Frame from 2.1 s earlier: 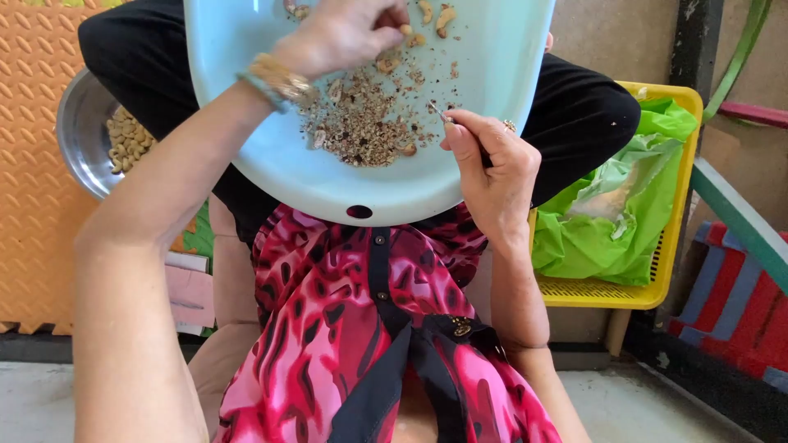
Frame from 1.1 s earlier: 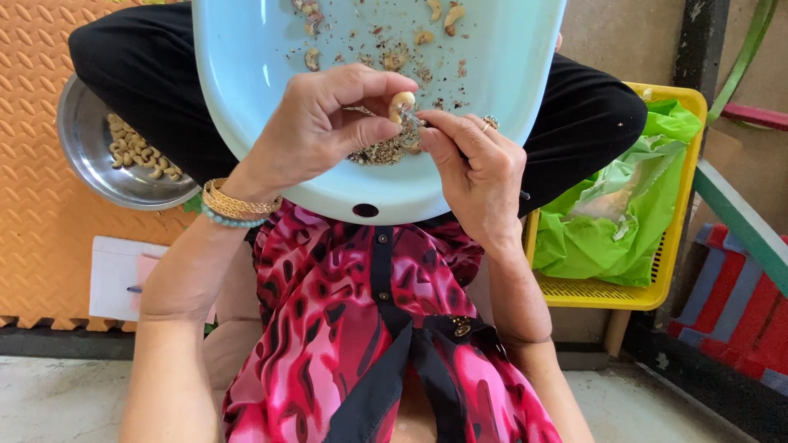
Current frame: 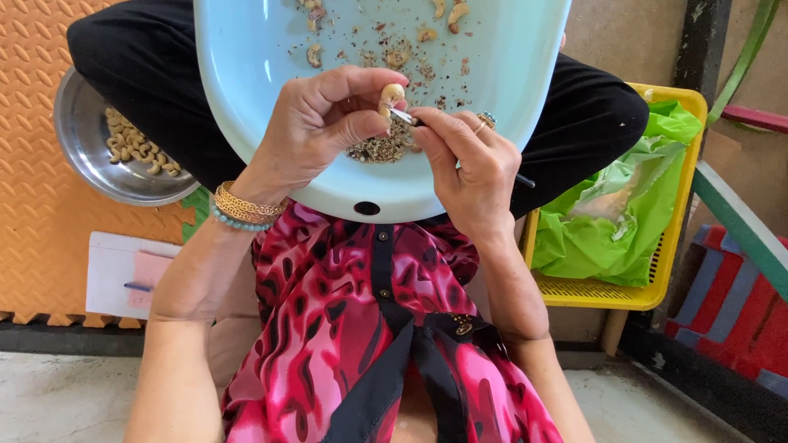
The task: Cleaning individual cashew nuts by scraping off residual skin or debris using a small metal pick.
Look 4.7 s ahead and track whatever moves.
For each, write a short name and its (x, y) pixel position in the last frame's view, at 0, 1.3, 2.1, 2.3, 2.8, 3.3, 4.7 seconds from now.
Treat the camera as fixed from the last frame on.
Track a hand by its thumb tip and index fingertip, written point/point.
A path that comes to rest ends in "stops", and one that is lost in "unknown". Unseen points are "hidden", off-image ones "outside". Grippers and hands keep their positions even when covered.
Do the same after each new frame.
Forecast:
cashew nut: (389, 101) (382, 103) (411, 132) (409, 130) (389, 110) (384, 107) (381, 99)
small metal pick with black handle: (458, 146) (453, 146) (469, 136) (472, 135) (451, 165) (448, 162) (445, 147)
left hand: (386, 126)/(399, 80) (381, 131)/(396, 87) (407, 145)/(419, 99) (399, 142)/(413, 100) (387, 132)/(389, 88) (384, 130)/(384, 87) (380, 122)/(387, 79)
right hand: (419, 126)/(416, 112) (418, 127)/(411, 114) (414, 118)/(421, 109) (409, 113)/(427, 110) (420, 144)/(410, 132) (419, 144)/(408, 132) (421, 134)/(415, 115)

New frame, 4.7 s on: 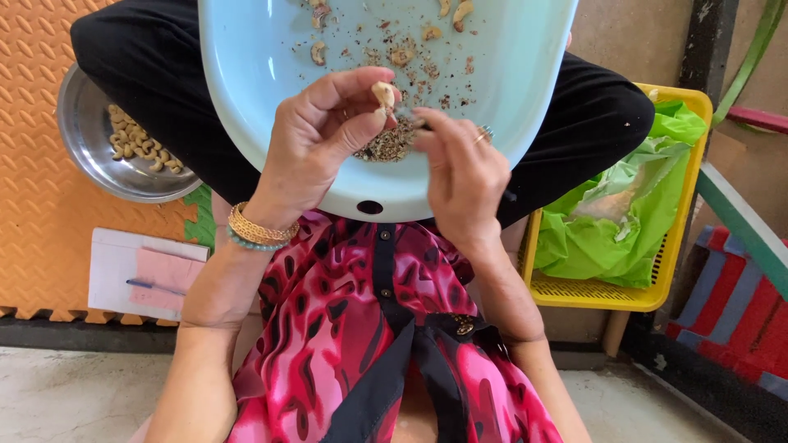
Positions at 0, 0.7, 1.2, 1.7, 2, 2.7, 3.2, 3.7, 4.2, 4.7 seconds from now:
cashew nut: (385, 97) (382, 98) (380, 102) (380, 101) (383, 105) (381, 107) (400, 117) (399, 122) (388, 116) (389, 120)
left hand: (384, 120)/(391, 77) (383, 122)/(383, 80) (381, 126)/(385, 84) (382, 126)/(383, 83) (380, 131)/(389, 84) (376, 128)/(390, 86) (393, 136)/(402, 96) (389, 133)/(392, 109) (382, 128)/(380, 101) (383, 131)/(385, 105)
right hand: (425, 133)/(419, 113) (414, 142)/(412, 120) (408, 134)/(414, 115) (413, 133)/(415, 115) (419, 129)/(424, 108) (413, 126)/(417, 105) (412, 124)/(422, 107) (408, 134)/(417, 117) (421, 143)/(417, 121) (417, 146)/(414, 123)

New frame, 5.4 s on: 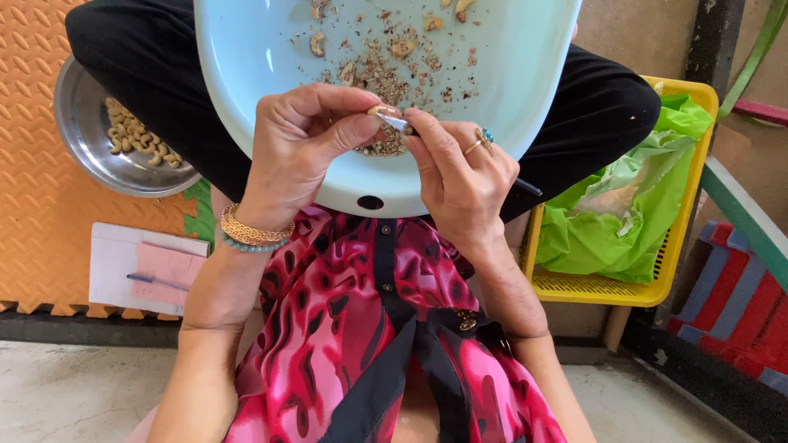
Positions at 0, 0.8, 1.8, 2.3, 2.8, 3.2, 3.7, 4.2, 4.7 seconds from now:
cashew nut: (384, 113) (379, 100) (389, 113) (387, 93) (388, 102) stops
small metal pick with black handle: (454, 151) (444, 142) (463, 120) (448, 146) stops
left hand: (378, 124)/(377, 103) (369, 113)/(371, 83) (387, 125)/(380, 105) (381, 104)/(382, 81) (388, 115)/(379, 92) (383, 116)/(374, 101) (383, 115)/(366, 99) (384, 117)/(372, 99) (384, 116)/(375, 97)
right hand: (411, 131)/(415, 113) (412, 127)/(410, 100) (431, 97)/(437, 73) (413, 122)/(410, 97) (414, 128)/(415, 102) (410, 133)/(411, 106) (409, 135)/(410, 109) (408, 137)/(408, 111) (409, 128)/(414, 106)

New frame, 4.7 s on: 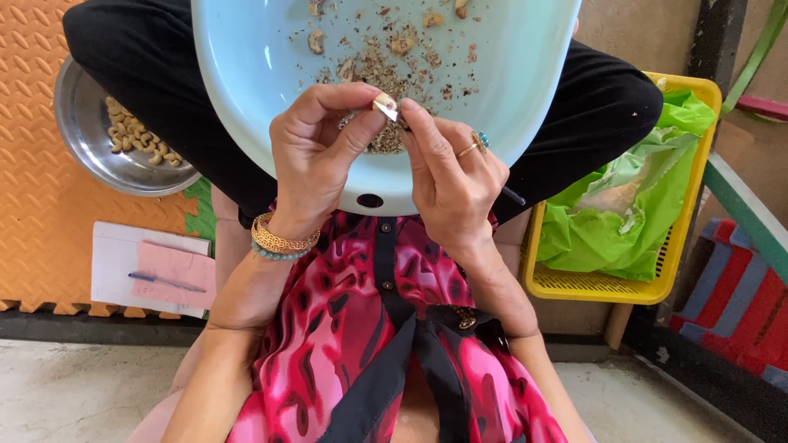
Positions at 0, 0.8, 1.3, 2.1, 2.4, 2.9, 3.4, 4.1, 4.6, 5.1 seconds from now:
cashew nut: (384, 103) (394, 122) (389, 123) (385, 105) (382, 103) (378, 100) (389, 115) (383, 108) stops
left hand: (381, 116)/(372, 96) (382, 129)/(383, 113) (383, 131)/(393, 101) (387, 122)/(380, 95) (382, 119)/(374, 98) (373, 113)/(369, 91) (381, 127)/(377, 104) (375, 122)/(371, 100) stops
right hand: (407, 128)/(411, 105) (404, 126)/(407, 104) (399, 127)/(397, 107) (420, 129)/(413, 105) (415, 123)/(408, 98) (410, 125)/(403, 103) (421, 115)/(415, 92) (410, 126)/(403, 105) stops

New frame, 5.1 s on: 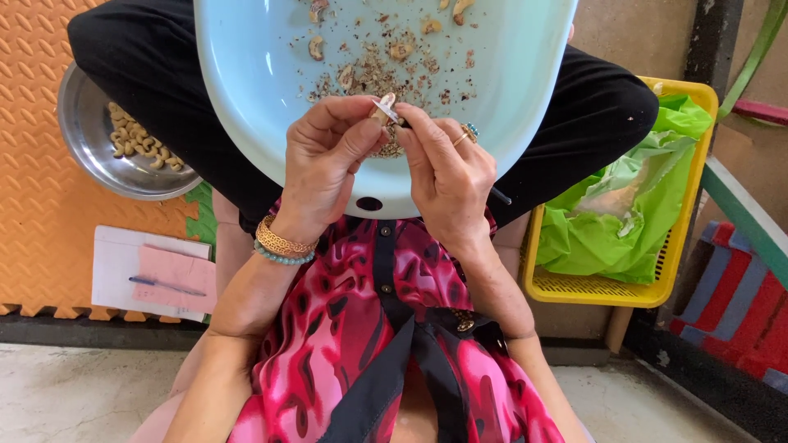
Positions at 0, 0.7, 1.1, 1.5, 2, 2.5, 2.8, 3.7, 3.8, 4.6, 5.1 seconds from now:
cashew nut: (383, 110) (377, 112) (384, 111) (386, 112) (383, 118) (376, 114) (373, 124) (377, 137) stops
left hand: (379, 123)/(373, 102) (370, 128)/(368, 107) (379, 129)/(374, 103) (374, 132)/(370, 111) (382, 143)/(369, 82) (378, 138)/(374, 97) (376, 142)/(375, 104) (375, 154)/(382, 119) (375, 151)/(379, 114) stops
right hand: (406, 128)/(398, 110) (417, 118)/(410, 97) (422, 122)/(411, 101) (411, 129)/(400, 110) (406, 138)/(400, 115) (407, 140)/(403, 118) (406, 146)/(400, 127) (408, 147)/(401, 130) (422, 141)/(412, 124) (401, 144)/(397, 128) (406, 150)/(399, 134)

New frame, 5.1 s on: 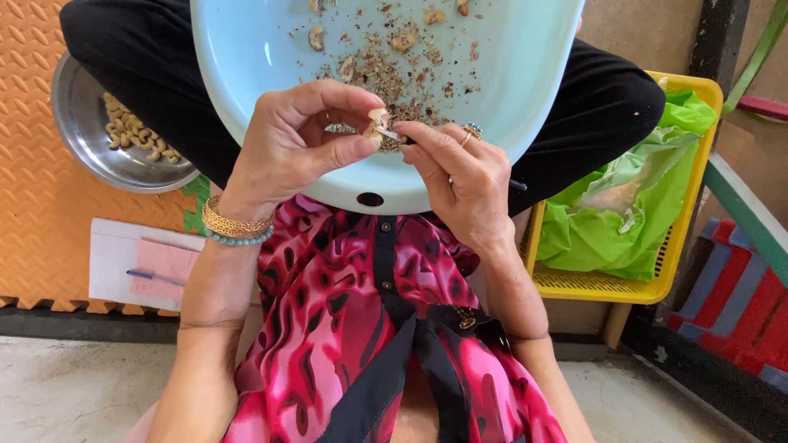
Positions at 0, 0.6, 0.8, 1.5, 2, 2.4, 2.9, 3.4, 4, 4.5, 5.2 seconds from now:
cashew nut: (376, 126) (374, 126) (378, 124) (379, 129) (382, 134) (382, 134) (383, 128) (378, 110) (380, 107) (370, 98) (372, 98)
small metal pick with black handle: (448, 158) (455, 150) (463, 154) (464, 149) (468, 153) (468, 153) (462, 149) (466, 142) (464, 148) (453, 149) (451, 145)
left hand: (376, 145)/(378, 107) (373, 147)/(374, 108) (379, 142)/(381, 107) (379, 147)/(383, 112) (383, 149)/(390, 118) (382, 150)/(390, 119) (385, 141)/(390, 113) (379, 126)/(387, 94) (381, 123)/(381, 96) (374, 114)/(366, 89) (369, 115)/(366, 79)
right hand: (409, 144)/(402, 127) (412, 133)/(414, 113) (412, 140)/(409, 123) (408, 135)/(404, 118) (420, 142)/(412, 124) (420, 143)/(410, 127) (419, 135)/(408, 128) (430, 124)/(416, 114) (421, 129)/(418, 112) (407, 122)/(412, 103) (410, 121)/(409, 101)

